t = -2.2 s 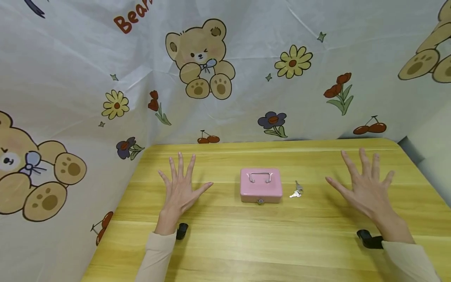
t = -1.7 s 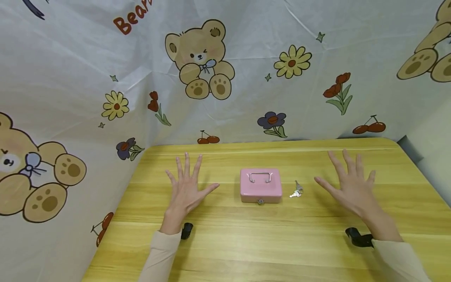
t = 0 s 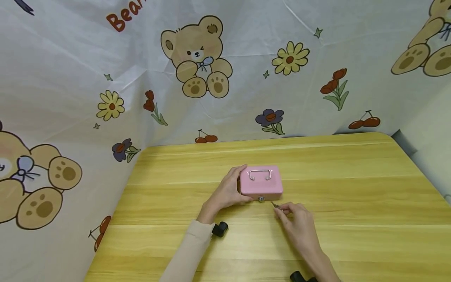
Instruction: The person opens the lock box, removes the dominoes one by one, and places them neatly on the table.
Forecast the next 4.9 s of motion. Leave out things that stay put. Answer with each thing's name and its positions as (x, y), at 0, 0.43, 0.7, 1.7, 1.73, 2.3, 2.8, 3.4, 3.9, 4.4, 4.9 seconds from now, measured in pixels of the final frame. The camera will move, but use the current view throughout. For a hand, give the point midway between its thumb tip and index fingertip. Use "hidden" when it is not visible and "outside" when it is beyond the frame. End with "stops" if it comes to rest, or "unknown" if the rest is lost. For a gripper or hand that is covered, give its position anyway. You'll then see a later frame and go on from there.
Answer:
bunch of silver keys: (276, 206) (264, 207) (269, 203) (265, 194) (264, 194) (265, 194) (265, 194) (264, 211) stops
right hand: (280, 211) (269, 214) (273, 209) (269, 197) (269, 197) (267, 199) (265, 197) (285, 203) (297, 179) (278, 183) (279, 182)

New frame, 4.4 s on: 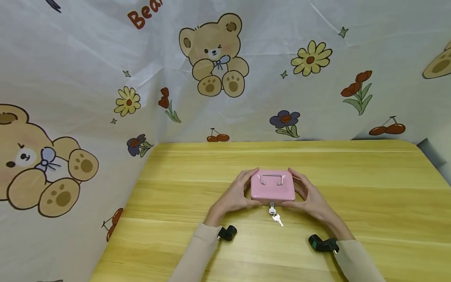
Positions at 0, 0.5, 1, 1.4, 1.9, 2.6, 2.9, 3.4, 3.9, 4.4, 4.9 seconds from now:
left hand: (264, 187) (260, 185) (259, 168) (260, 161) (258, 160) (257, 183) stops
right hand: (291, 187) (292, 187) (292, 171) (294, 160) (291, 158) (308, 164) (285, 171) (278, 177) (277, 180) (277, 182) (289, 182)

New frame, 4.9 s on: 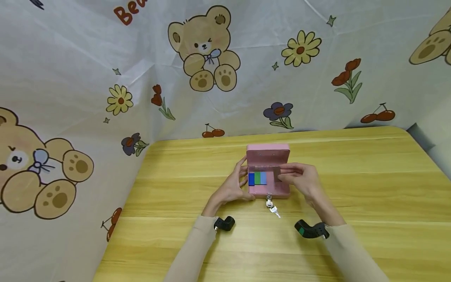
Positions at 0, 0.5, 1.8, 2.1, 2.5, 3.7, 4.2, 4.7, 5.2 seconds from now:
brown domino: (277, 175) (308, 183) (301, 182) stops
light blue domino: (264, 179) (264, 179) (264, 179) (262, 178) (262, 177) (298, 179) (313, 183) (308, 182) (308, 182)
right hand: (284, 173) (315, 182) (271, 174) (269, 174) (269, 174) (303, 177) (320, 181) (315, 180) (315, 174)

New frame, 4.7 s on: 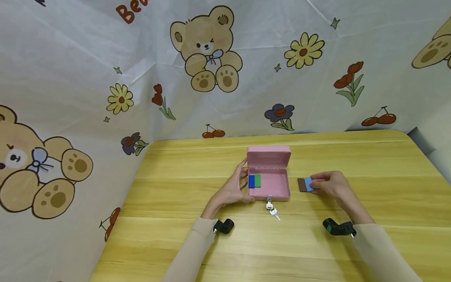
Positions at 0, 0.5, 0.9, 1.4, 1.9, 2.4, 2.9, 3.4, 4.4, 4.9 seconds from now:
green domino: (258, 181) (258, 181) (258, 181) (258, 181) (257, 180) (256, 180) (258, 180) (316, 184) stops
right hand: (316, 182) (316, 176) (285, 170) (267, 174) (263, 175) (261, 179) (264, 178) (320, 181) (321, 181) (310, 171)

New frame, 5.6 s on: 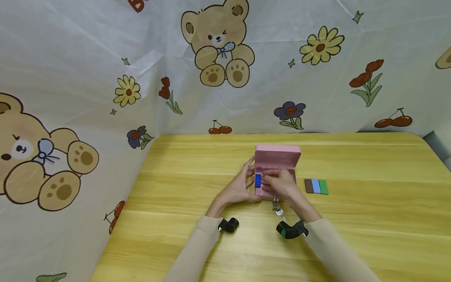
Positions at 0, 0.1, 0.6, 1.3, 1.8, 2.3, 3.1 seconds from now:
dark blue domino: (258, 181) (258, 181) (258, 179) (259, 179) (272, 177) (341, 187) (333, 187)
right hand: (267, 176) (266, 176) (266, 175) (263, 177) (279, 175) (346, 185) (342, 185)

